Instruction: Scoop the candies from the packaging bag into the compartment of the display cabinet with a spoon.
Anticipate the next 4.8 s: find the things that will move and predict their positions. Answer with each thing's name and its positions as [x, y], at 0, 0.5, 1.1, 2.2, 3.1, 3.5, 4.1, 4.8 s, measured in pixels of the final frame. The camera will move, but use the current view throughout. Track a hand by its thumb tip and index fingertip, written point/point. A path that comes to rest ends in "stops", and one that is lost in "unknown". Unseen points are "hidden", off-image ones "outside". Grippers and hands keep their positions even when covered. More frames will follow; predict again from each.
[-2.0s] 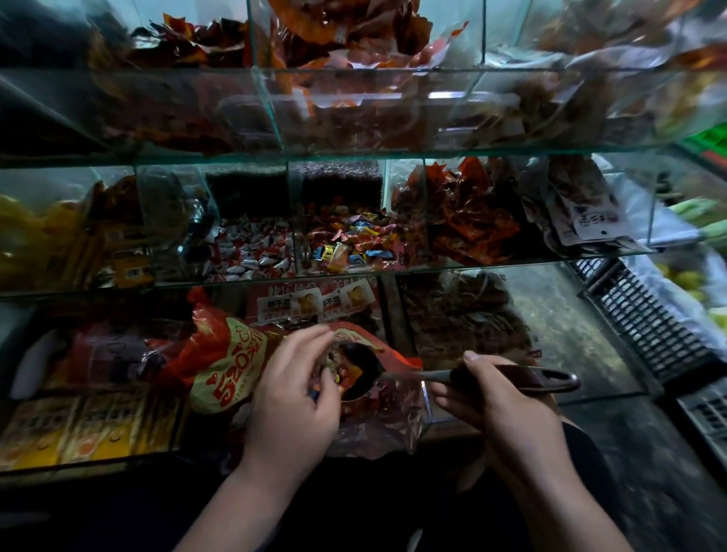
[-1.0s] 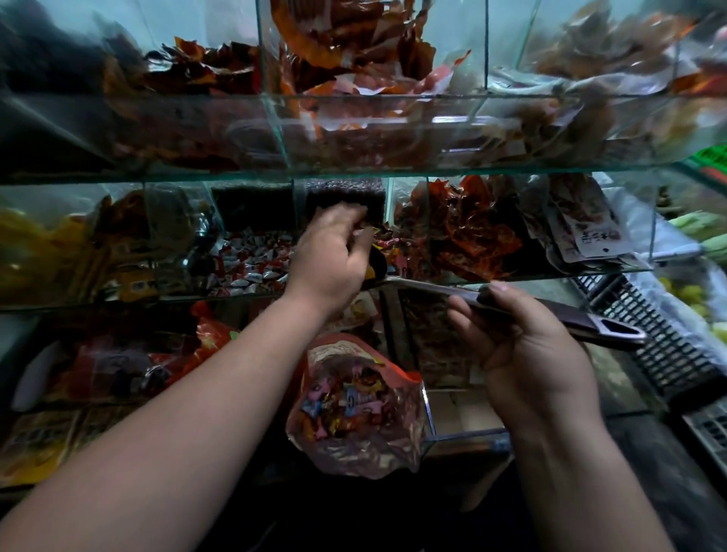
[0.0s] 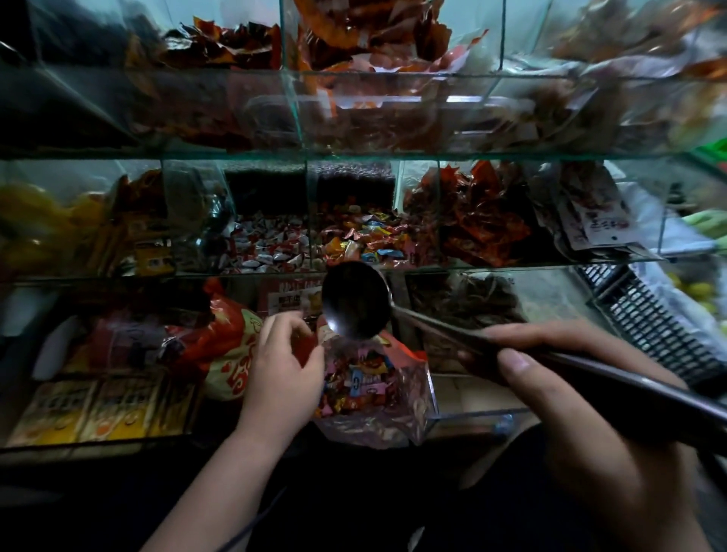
metal ladle with dark handle: [471, 339] [373, 380] [381, 380] [488, 362] [418, 250] [429, 297] [472, 387] [375, 387]
open red and clear candy bag: [369, 387] [355, 373] [351, 382] [386, 395] [368, 382] [368, 382] [370, 401] [351, 380]
left hand: [322, 341]/[316, 338] [306, 376]/[323, 348] [289, 381]/[303, 339] [365, 336]/[347, 299] [346, 288]/[318, 252] [342, 297]/[315, 257] [303, 354]/[310, 328] [294, 367]/[305, 327]
right hand: [484, 328]/[477, 335] [355, 376]/[355, 381] [367, 373]/[359, 376] [512, 364]/[505, 359] [416, 261]/[412, 254] [429, 296]/[412, 301] [451, 459]/[464, 472] [362, 382]/[360, 391]

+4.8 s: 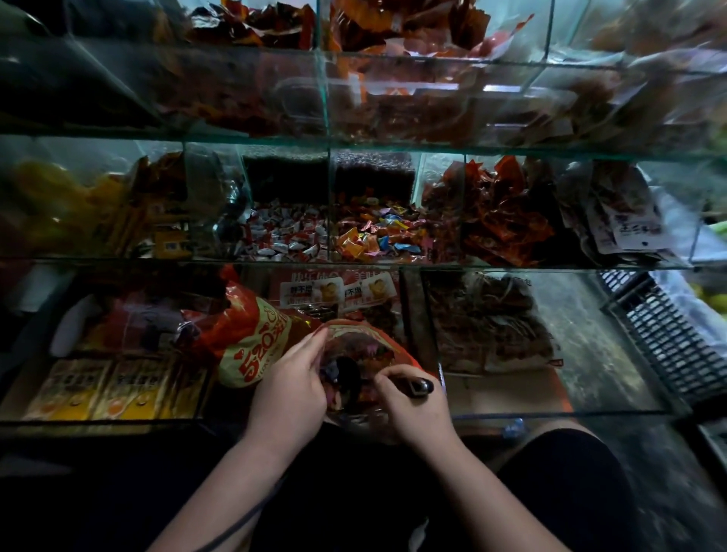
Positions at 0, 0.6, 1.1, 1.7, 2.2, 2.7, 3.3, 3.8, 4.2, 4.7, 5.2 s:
metal ladle with dark handle: [389, 384] [458, 374] [507, 374] [513, 275] [455, 272] [517, 354] [394, 384] [383, 390] [407, 373] [462, 370] [512, 354]
open red and clear candy bag: [366, 376] [390, 394] [401, 391] [388, 385] [388, 385] [388, 385] [369, 375] [372, 370] [376, 382] [387, 386] [390, 381]
left hand: [308, 359]/[320, 319] [344, 357]/[351, 315] [386, 343]/[375, 308] [377, 264]/[362, 224] [373, 282]/[366, 241] [347, 332]/[345, 316] [318, 363]/[329, 316] [316, 366]/[326, 318] [312, 376]/[325, 327] [355, 362]/[339, 313] [372, 319]/[356, 279]
right hand: [375, 378]/[373, 386] [480, 353]/[473, 356] [506, 384]/[516, 370] [558, 267]/[559, 273] [451, 302]/[446, 288] [525, 372]/[516, 426] [386, 383]/[384, 387] [374, 396]/[372, 397] [412, 366]/[414, 366] [483, 358]/[489, 360] [535, 365]/[532, 345]

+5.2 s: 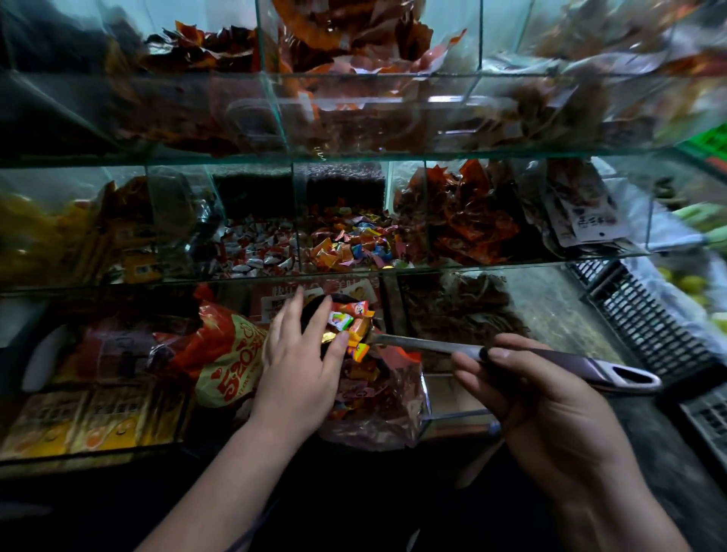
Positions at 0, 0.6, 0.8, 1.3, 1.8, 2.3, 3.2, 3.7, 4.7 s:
metal ladle with dark handle: [471, 351] [403, 240] [402, 265] [461, 377] [366, 387] [387, 375] [493, 365] [493, 289] [465, 353]
open red and clear candy bag: [370, 393] [370, 393] [370, 393] [365, 398] [344, 371] [353, 384] [394, 395] [371, 387] [369, 397]
left hand: [342, 328]/[326, 290] [335, 300]/[308, 260] [333, 305]/[309, 264] [315, 359]/[296, 345] [304, 353]/[312, 338] [295, 354]/[302, 337] [386, 343]/[373, 311] [371, 270]/[343, 215] [318, 361]/[327, 353]
right hand: [492, 359]/[490, 340] [392, 277]/[393, 252] [397, 291]/[396, 271] [453, 370]/[444, 379] [352, 391]/[353, 391] [396, 348]/[391, 357] [496, 372]/[498, 356] [524, 275]/[521, 282] [461, 379]/[456, 429]

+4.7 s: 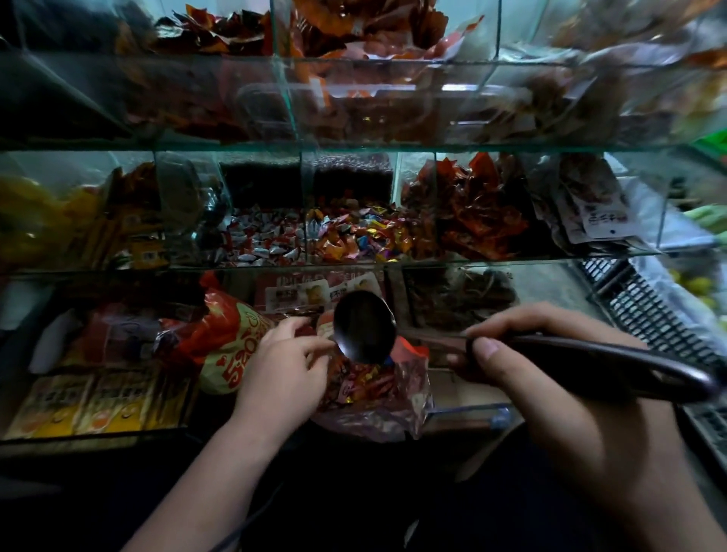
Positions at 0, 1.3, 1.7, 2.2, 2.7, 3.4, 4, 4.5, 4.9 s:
metal ladle with dark handle: [471, 345] [376, 371] [446, 355] [501, 352] [501, 270] [393, 231] [479, 361] [373, 381] [391, 377]
open red and clear candy bag: [373, 387] [353, 378] [373, 384] [373, 377] [373, 377] [373, 377] [373, 386] [351, 369] [358, 380]
left hand: [322, 351]/[332, 342] [291, 365]/[296, 316] [336, 353]/[323, 308] [369, 326]/[352, 288] [403, 227]/[377, 189] [354, 256]/[335, 223] [322, 368]/[316, 325] [307, 378]/[309, 321] [312, 381]/[305, 322]
right hand: [467, 370]/[461, 420] [379, 364]/[377, 364] [461, 342]/[461, 343] [511, 367]/[512, 344] [518, 266]/[523, 264] [392, 252]/[389, 237] [465, 385]/[473, 395] [358, 389]/[358, 387] [399, 362]/[392, 366]

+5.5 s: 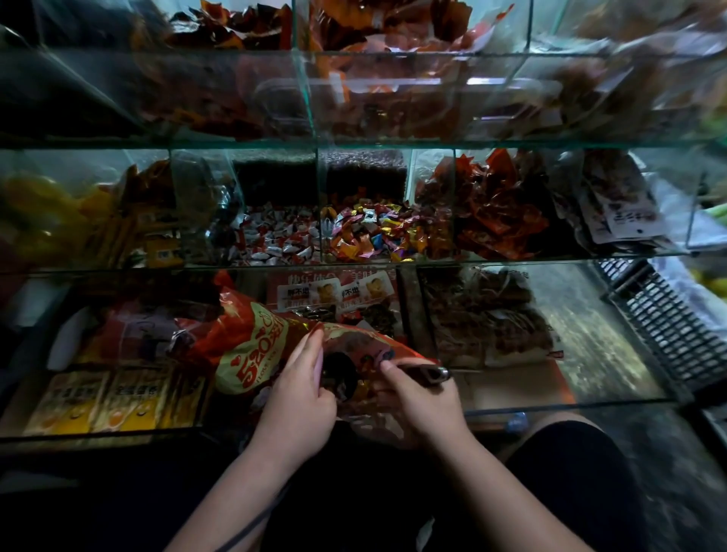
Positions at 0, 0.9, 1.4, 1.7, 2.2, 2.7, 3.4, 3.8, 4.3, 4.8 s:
metal ladle with dark handle: [389, 373] [438, 371] [502, 354] [531, 350] [478, 232] [400, 225] [484, 374] [395, 385] [401, 375] [470, 368]
open red and clear candy bag: [369, 381] [383, 383] [391, 383] [391, 383] [391, 383] [391, 383] [390, 390] [370, 373] [375, 380] [393, 389]
right hand: [382, 361]/[380, 365] [462, 350]/[461, 359] [512, 364]/[514, 342] [546, 359]/[541, 336] [495, 223]/[494, 224] [398, 246]/[395, 233] [488, 387]/[478, 379] [381, 401]/[381, 395] [397, 369]/[397, 370] [492, 359]/[495, 359]

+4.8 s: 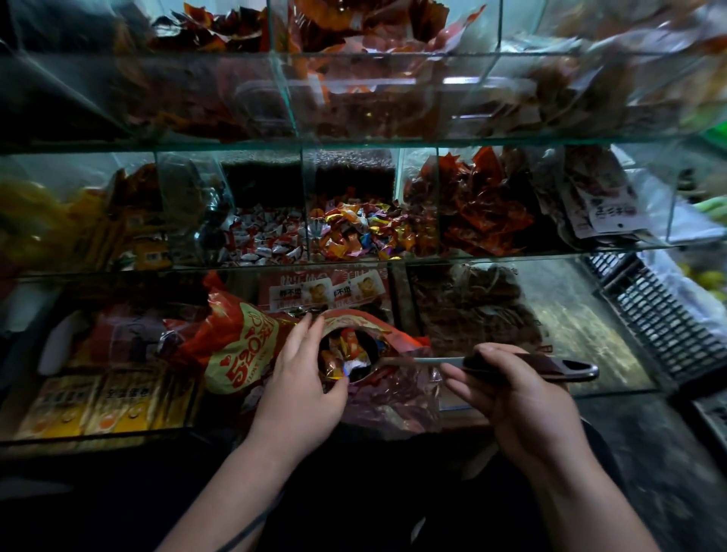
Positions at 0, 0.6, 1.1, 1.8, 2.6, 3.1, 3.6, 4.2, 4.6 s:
metal ladle with dark handle: [452, 362] [503, 350] [445, 255] [386, 231] [385, 327] [385, 375] [378, 373] [408, 376] [470, 358]
open red and clear candy bag: [381, 385] [382, 380] [382, 380] [382, 380] [382, 390] [363, 368] [360, 371] [368, 372] [382, 366]
left hand: [350, 369]/[319, 309] [371, 318]/[349, 272] [355, 278]/[320, 228] [349, 296]/[338, 260] [321, 342]/[312, 336] [327, 374]/[326, 315] [316, 395]/[312, 314] [318, 384]/[310, 310] [356, 341]/[325, 303]
right hand: [474, 352]/[476, 352] [514, 366]/[514, 342] [479, 247]/[465, 246] [373, 277]/[373, 252] unknown

